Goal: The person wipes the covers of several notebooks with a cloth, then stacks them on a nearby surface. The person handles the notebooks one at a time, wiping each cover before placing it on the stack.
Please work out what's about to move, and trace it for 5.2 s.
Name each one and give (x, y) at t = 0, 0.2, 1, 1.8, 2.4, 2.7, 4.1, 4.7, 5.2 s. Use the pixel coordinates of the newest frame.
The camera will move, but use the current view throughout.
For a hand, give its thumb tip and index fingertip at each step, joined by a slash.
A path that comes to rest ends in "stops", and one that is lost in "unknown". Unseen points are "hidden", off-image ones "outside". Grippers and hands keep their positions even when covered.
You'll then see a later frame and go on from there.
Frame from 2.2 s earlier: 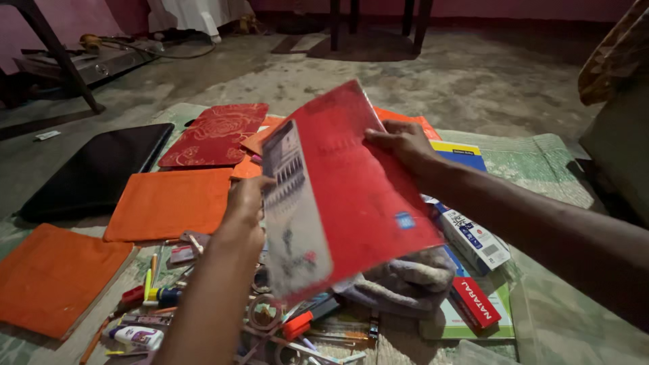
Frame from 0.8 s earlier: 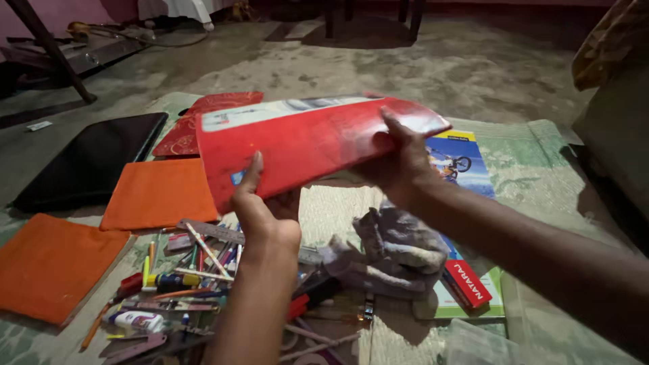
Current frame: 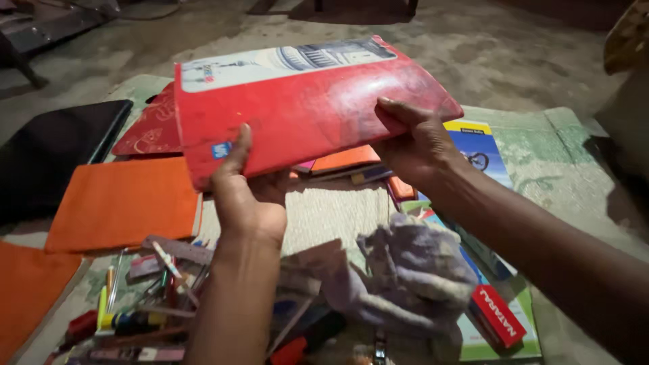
red notebook with building picture: (309, 106) (332, 73) outside outside outside outside hidden outside outside
left hand: (242, 130)/(248, 122) (253, 96)/(251, 88) outside outside outside outside unknown
right hand: (386, 104)/(389, 101) (417, 75)/(423, 77) outside outside outside unknown

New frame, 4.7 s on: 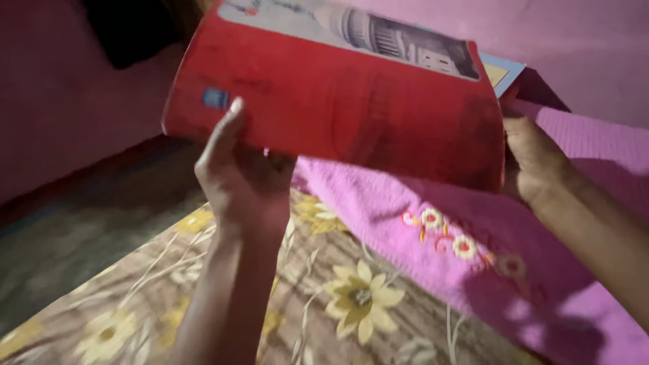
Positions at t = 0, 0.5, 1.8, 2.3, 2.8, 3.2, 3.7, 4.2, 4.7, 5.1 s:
red notebook with building picture: (345, 91) (412, 33) (446, 45) (439, 44) (437, 45) (435, 47) (434, 49) (433, 49) (434, 56) (431, 55)
left hand: (234, 105)/(248, 97) (358, 28)/(336, 15) (427, 74)/(378, 53) (428, 77)/(382, 54) (444, 84)/(391, 58) (441, 86)/(397, 55) (438, 93)/(396, 57) (439, 93)/(396, 58) (434, 96)/(397, 61) (429, 135)/(408, 107)
right hand: (476, 110)/(461, 105) (501, 53)/(492, 40) (514, 67)/(508, 67) (481, 69)/(518, 45) (462, 91)/(469, 62) (462, 89)/(468, 63) (465, 86)/(467, 55) (456, 107)/(460, 58) (454, 106)/(453, 73) (452, 105)/(454, 74)

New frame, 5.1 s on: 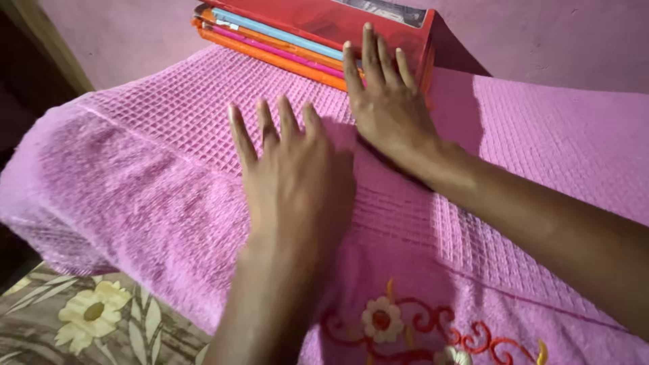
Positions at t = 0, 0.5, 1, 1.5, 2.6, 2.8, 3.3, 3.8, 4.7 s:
red notebook with building picture: (324, 16) (321, 39) (321, 39) (321, 39) (321, 39) (321, 39) hidden hidden hidden
left hand: (342, 144)/(303, 101) (333, 159)/(292, 117) (333, 156)/(287, 119) (318, 173)/(314, 185) outside/(266, 355) outside unknown
right hand: (362, 92)/(359, 48) (363, 107)/(340, 69) (369, 203)/(350, 151) (371, 212)/(348, 173) outside/(323, 253) outside/(301, 297) unknown

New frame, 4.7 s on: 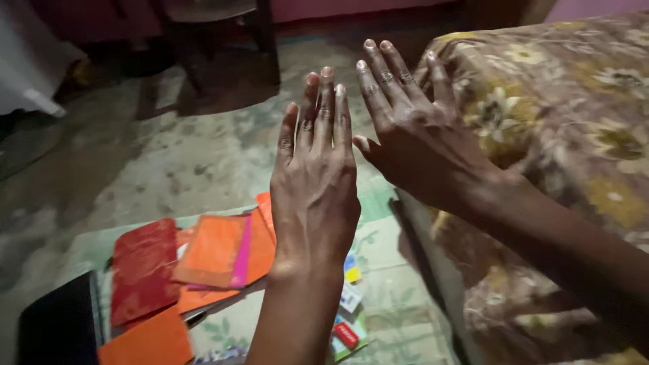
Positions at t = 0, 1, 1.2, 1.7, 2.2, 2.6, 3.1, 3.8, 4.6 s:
glossy orange-covered notebook: (211, 250) (211, 250) (211, 250) (211, 250) (211, 250) (211, 250) (211, 250) (150, 216) (177, 222)
left hand: (325, 167)/(332, 84) (144, 274)/(110, 183) (138, 257)/(94, 188) (112, 304)/(95, 233) (153, 277)/(128, 237) (154, 284)/(132, 241) (168, 295)/(152, 263) (167, 334)/(154, 318) (160, 308)/(163, 304)
right hand: (357, 140)/(367, 63) (203, 222)/(164, 154) (187, 221)/(150, 155) (170, 286)/(131, 229) (191, 264)/(140, 235) (189, 251)/(138, 241) (194, 275)/(161, 261) (172, 278)/(161, 245) (190, 270)/(184, 268)

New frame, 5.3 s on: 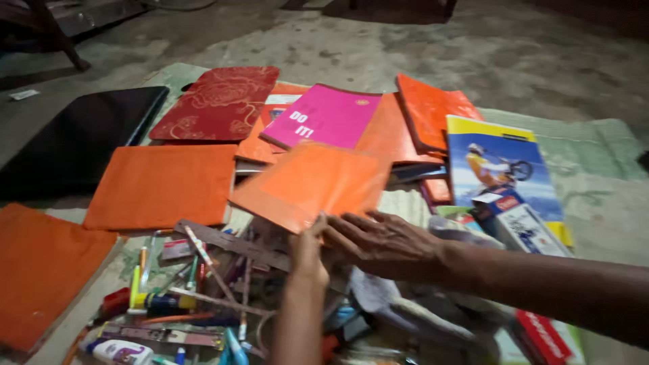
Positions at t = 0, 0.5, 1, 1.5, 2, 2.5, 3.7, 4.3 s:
glossy orange-covered notebook: (312, 188) (299, 203) (355, 186) (445, 194) (503, 210) (387, 204) (408, 164) (359, 196)
purple-grey cloth: (426, 289) (442, 285) (455, 179) (464, 160) (457, 154) (448, 138) (440, 178) (403, 182)
left hand: (321, 214)/(325, 213) (313, 221)/(308, 211) (351, 206)/(334, 194) (395, 215)/(393, 208) (381, 213)/(389, 190) (345, 222)/(347, 215) (310, 216)/(305, 216) (310, 177)/(332, 169)
right hand: (353, 258)/(326, 228) (436, 291)/(423, 260) (452, 156)/(478, 105) (406, 183)/(399, 127) (371, 207)/(360, 135) (404, 152)/(406, 104) (393, 154)/(393, 134) (412, 217)/(372, 186)

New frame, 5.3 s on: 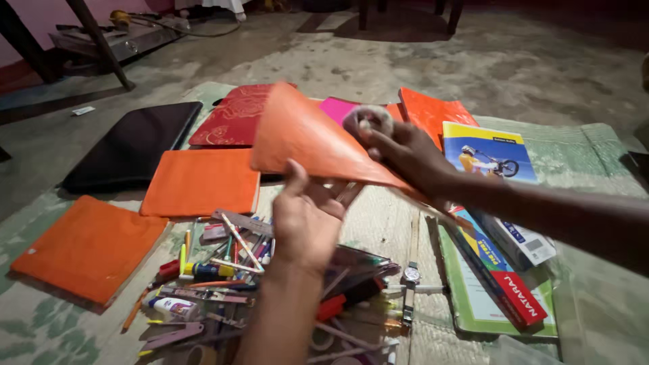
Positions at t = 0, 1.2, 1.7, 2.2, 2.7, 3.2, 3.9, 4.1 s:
glossy orange-covered notebook: (330, 147) (291, 136) (316, 136) (351, 139) (339, 132) (319, 101) outside outside
purple-grey cloth: (370, 127) (414, 247) stops
left hand: (291, 159)/(319, 143) (221, 168)/(247, 140) (259, 177)/(283, 151) (279, 167)/(304, 149) (290, 168)/(293, 147) (282, 143)/(286, 122) (320, 27)/(324, 20) outside
right hand: (366, 135)/(363, 137) (393, 204)/(394, 177) (392, 117)/(368, 135) (393, 144)/(382, 140) (400, 140)/(397, 143) (390, 124)/(387, 126) (470, 42)/(463, 54) outside

